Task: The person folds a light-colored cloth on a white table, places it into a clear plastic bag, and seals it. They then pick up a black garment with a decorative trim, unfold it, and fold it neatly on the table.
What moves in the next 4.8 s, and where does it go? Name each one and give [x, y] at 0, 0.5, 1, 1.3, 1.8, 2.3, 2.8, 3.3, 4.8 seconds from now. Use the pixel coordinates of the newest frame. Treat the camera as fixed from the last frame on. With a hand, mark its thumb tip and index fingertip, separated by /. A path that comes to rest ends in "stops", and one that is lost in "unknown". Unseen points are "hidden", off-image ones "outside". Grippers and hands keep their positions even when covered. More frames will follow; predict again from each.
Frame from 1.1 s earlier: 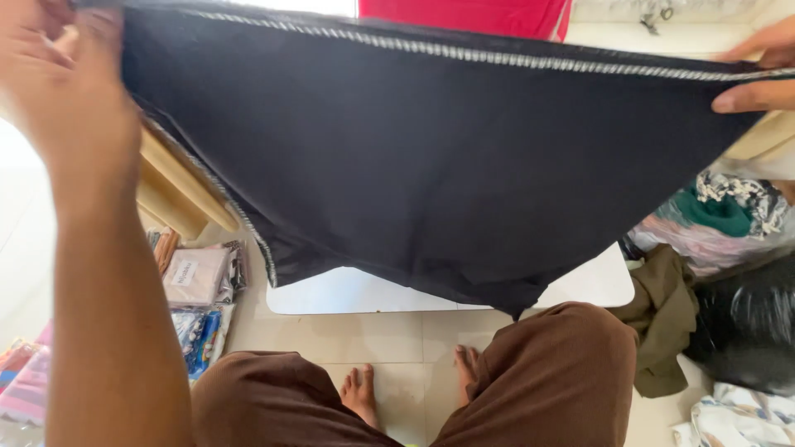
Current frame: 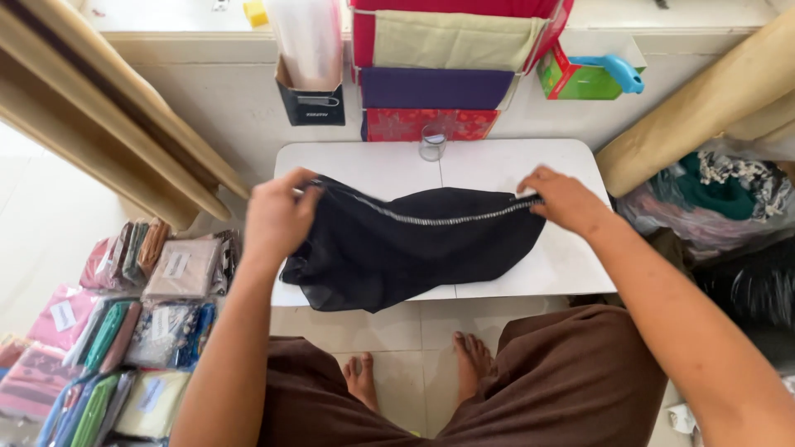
black garment with silver trim: [404, 248] [357, 225] [366, 239] [366, 237] [375, 237] [376, 236] [391, 214] [452, 223] [423, 215]
left hand: [311, 191]/[315, 182] [186, 173]/[190, 169] [199, 181]/[205, 176] [191, 197]/[194, 190] [189, 190]/[187, 188] [206, 186]/[210, 181] [222, 195]/[224, 185] [221, 88]/[212, 82] [306, 277]/[310, 270]
right hand: [528, 210]/[522, 192] [506, 212]/[509, 210] [519, 235]/[522, 227] [524, 223]/[517, 219] [560, 208]/[554, 210] [555, 218]/[561, 211] [703, 201]/[692, 181] [691, 77]/[700, 56] [542, 254]/[530, 252]

